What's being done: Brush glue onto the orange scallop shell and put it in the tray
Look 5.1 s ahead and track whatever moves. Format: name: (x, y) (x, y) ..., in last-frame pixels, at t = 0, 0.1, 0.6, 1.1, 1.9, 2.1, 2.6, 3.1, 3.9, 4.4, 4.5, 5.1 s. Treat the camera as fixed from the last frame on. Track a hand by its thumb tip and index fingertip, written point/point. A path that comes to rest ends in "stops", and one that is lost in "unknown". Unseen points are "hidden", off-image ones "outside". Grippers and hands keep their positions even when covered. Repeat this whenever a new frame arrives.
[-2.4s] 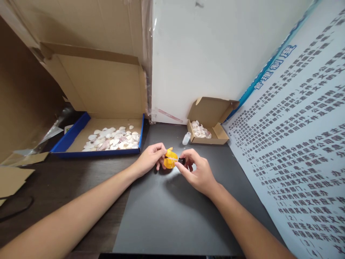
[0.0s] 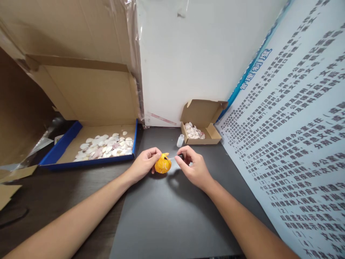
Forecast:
right hand: (177, 158)/(179, 159) (178, 160)/(181, 162) (177, 158)/(179, 160) (178, 160)/(176, 161) (177, 159)/(175, 157) (178, 160)/(177, 162) (177, 159)/(174, 157) (176, 160)/(174, 158) (174, 165)/(172, 164) (175, 164)/(173, 167) (176, 161)/(173, 161) (175, 162)/(173, 164)

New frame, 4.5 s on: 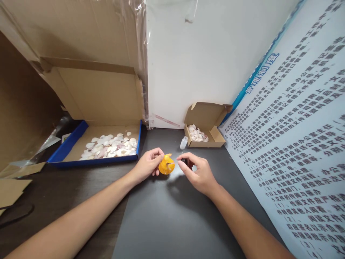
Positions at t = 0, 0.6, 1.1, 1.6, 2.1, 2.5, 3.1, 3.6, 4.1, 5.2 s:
right hand: (180, 163)/(177, 163) (179, 164)/(176, 166) (180, 162)/(179, 167) (180, 164)/(179, 170) (179, 164)/(177, 167) (177, 166)/(174, 166) (178, 166)/(175, 167) (178, 167)/(178, 173) (178, 167)/(175, 168) (177, 171)/(176, 174)

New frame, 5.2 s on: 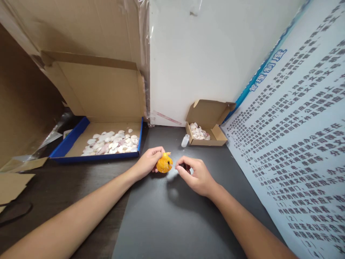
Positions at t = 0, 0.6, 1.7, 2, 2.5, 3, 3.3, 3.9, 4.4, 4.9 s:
right hand: (178, 168)/(177, 172) (179, 166)/(175, 167) (177, 170)/(174, 171) (178, 167)/(174, 168) (177, 172)/(178, 178) (177, 168)/(175, 172) (176, 170)/(175, 175) (175, 172)/(175, 179) (177, 166)/(174, 167) (175, 171)/(173, 177)

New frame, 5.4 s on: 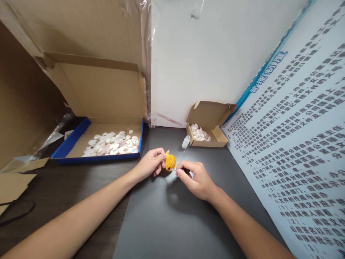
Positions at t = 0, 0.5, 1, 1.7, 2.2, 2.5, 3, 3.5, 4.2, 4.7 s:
glue brush with black cap: (179, 170) (177, 164) (179, 169) (177, 168) (178, 162) (180, 159) (179, 169) (179, 163) (179, 161) (180, 159)
right hand: (177, 171)/(177, 177) (178, 167)/(174, 170) (177, 170)/(175, 175) (177, 169)/(174, 174) (178, 167)/(175, 164) (180, 163)/(176, 160) (176, 170)/(175, 170) (180, 163)/(179, 162) (179, 165)/(178, 162) (181, 162)/(180, 158)

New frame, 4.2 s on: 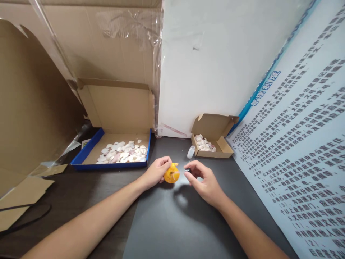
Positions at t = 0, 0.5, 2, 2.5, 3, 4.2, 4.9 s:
glue brush with black cap: (184, 170) (185, 168) (183, 176) (186, 171) (185, 180) (186, 171) (186, 171)

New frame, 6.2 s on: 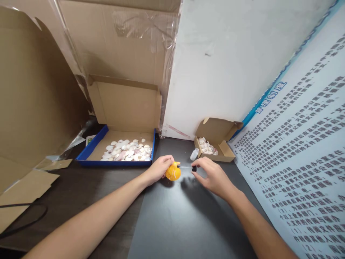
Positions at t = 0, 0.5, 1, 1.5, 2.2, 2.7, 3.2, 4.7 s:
glue brush with black cap: (190, 168) (191, 179) (190, 169) (185, 177) (184, 180) (187, 173) (185, 181) (188, 171)
right hand: (195, 172)/(193, 170) (195, 179)/(193, 177) (194, 173)/(192, 169) (186, 182)/(186, 178) (184, 184)/(184, 180) (186, 180)/(186, 175) (185, 184)/(185, 181) (188, 177)/(183, 171)

